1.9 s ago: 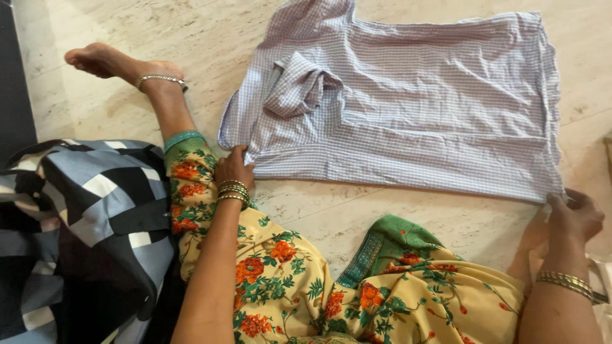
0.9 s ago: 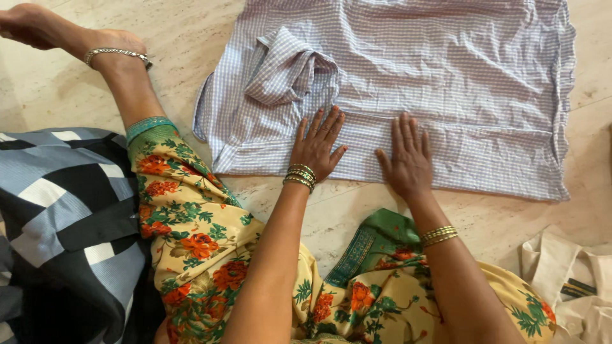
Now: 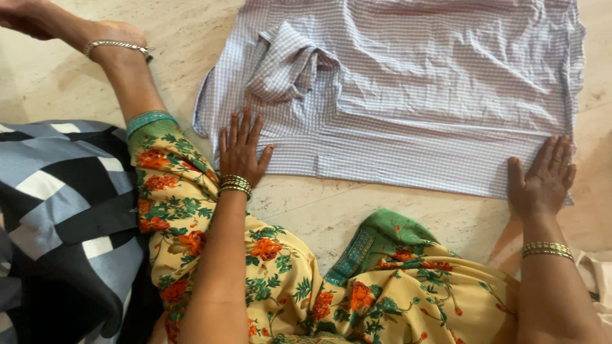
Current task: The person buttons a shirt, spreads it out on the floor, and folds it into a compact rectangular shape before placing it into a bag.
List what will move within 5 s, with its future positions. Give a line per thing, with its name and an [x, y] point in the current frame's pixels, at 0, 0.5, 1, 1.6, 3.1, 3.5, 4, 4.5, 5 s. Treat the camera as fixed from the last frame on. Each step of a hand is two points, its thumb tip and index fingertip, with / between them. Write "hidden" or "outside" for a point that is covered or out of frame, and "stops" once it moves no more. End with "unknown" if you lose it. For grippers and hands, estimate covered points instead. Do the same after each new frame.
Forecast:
light blue checked shirt: [397, 96] [397, 96] [324, 98] [357, 88] [349, 103] [356, 104] [363, 95] [371, 90] [380, 95]
left hand: [270, 145]/[258, 115] [273, 150]/[259, 121] [268, 153]/[252, 124] [272, 152]/[255, 124] [277, 153]/[262, 126] [276, 153]/[261, 127] [276, 153]/[261, 127] [274, 155]/[261, 127] [270, 151]/[261, 132]
right hand: [513, 159]/[556, 139] [425, 123]/[437, 98] [285, 73]/[283, 53] [347, 139]/[369, 114] [540, 170]/[548, 154] [566, 191]/[569, 175] [564, 189]/[566, 175] [545, 182]/[546, 172] [542, 183]/[544, 173]

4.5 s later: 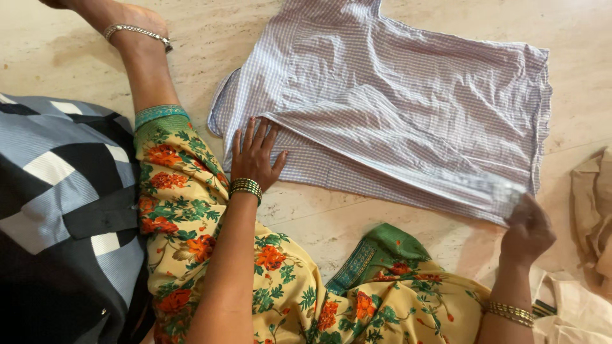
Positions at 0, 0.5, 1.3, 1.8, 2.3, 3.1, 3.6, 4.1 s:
light blue checked shirt: [387, 105] [398, 111] [434, 112] [411, 115] stops
left hand: [285, 152]/[275, 122] [281, 148]/[274, 127] [302, 150]/[310, 149] [364, 151]/[371, 141] [351, 136]/[344, 101] [355, 161]/[361, 133] [360, 161]/[364, 132] unknown
right hand: [515, 208]/[516, 199] [511, 208]/[513, 200] [500, 200]/[502, 190] [466, 181]/[491, 167] [400, 178]/[421, 155] [354, 163]/[372, 136] [450, 170]/[471, 152] [489, 183]/[504, 170]

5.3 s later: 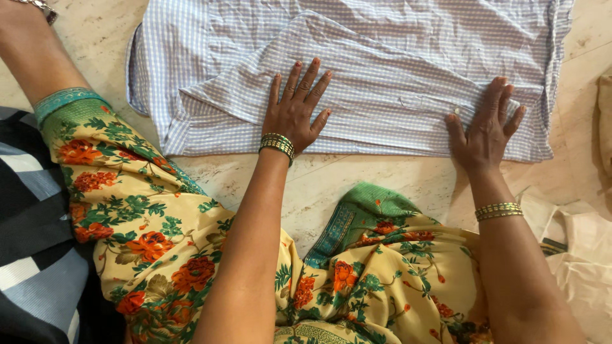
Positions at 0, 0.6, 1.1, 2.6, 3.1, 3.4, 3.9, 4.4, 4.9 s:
light blue checked shirt: [354, 69] [354, 69] [354, 69] [366, 62] [387, 45] [388, 75] [390, 169] [374, 152] [413, 168]
left hand: [329, 111]/[330, 73] [328, 112]/[328, 74] [328, 108]/[328, 71] [332, 141]/[331, 101] outside unknown
right hand: [449, 112]/[496, 80] [502, 101]/[556, 81] [389, 90]/[426, 58] [521, 138]/[558, 120] unknown

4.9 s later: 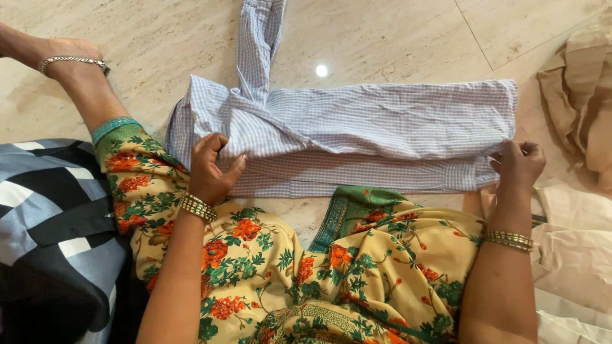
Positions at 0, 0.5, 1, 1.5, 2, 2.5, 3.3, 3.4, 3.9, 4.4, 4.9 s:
light blue checked shirt: [344, 136] [341, 139] [278, 151] [249, 151] [278, 181] [271, 200] [286, 192] [285, 192] [303, 185] [308, 159] [329, 146]
left hand: [244, 157]/[231, 146] [236, 203]/[224, 188] [227, 191]/[230, 178] [228, 184]/[234, 178] [234, 184]/[240, 182] [233, 176]/[229, 170] [230, 174]/[227, 170] [231, 172]/[228, 170] [231, 168]/[228, 168] [213, 152]/[209, 152] [212, 144]/[208, 145]
right hand: [508, 140]/[515, 143] [497, 148]/[513, 141] [332, 88]/[333, 78] [229, 51]/[235, 30] [455, 235]/[456, 205] outside/[601, 210] [591, 196]/outside [600, 187]/outside [554, 159]/[577, 134] [499, 118]/[516, 104] [543, 132]/[569, 113]

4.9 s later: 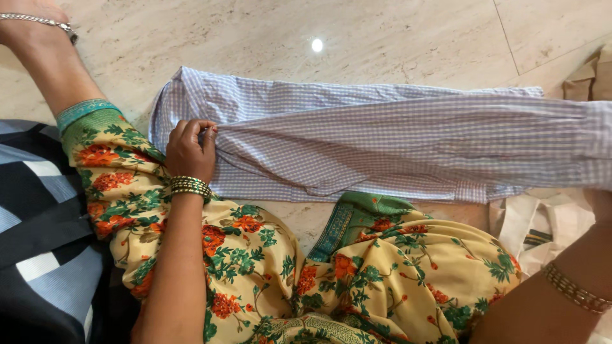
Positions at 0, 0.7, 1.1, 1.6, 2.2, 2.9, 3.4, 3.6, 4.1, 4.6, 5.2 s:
light blue checked shirt: [354, 141] [353, 133] [363, 133] stops
left hand: [215, 127]/[212, 128] [207, 118]/[203, 121] [215, 118]/[208, 120] [353, 137]/[352, 106] [334, 137]/[330, 102] [306, 139]/[298, 105] [305, 137]/[296, 103] [303, 137]/[294, 103] [297, 140]/[289, 107] stops
right hand: [570, 137]/[600, 119] [544, 103]/[561, 93] [529, 98]/[532, 94] [366, 114]/[387, 82] [395, 114]/[417, 84] [464, 101]/[500, 83] [493, 93]/[529, 80] [501, 92]/[536, 82] [282, 170]/[298, 126] [376, 121]/[398, 89] [459, 106]/[488, 87]

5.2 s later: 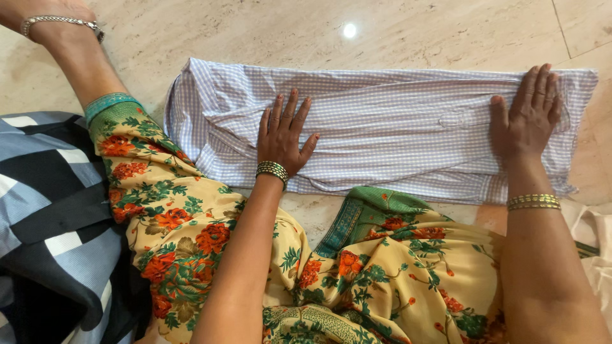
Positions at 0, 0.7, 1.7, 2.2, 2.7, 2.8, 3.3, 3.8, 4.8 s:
light blue checked shirt: [378, 132] [378, 132] [378, 132] [378, 132] [372, 129] [366, 127] [329, 140] [309, 144] [350, 146]
right hand: [496, 94]/[538, 68] [531, 90]/[587, 67] [408, 103]/[437, 65] [507, 84]/[556, 62] [551, 107]/[596, 108] [543, 115]/[584, 116] [475, 145]/[493, 115] [459, 144]/[472, 130] [470, 156]/[478, 146]

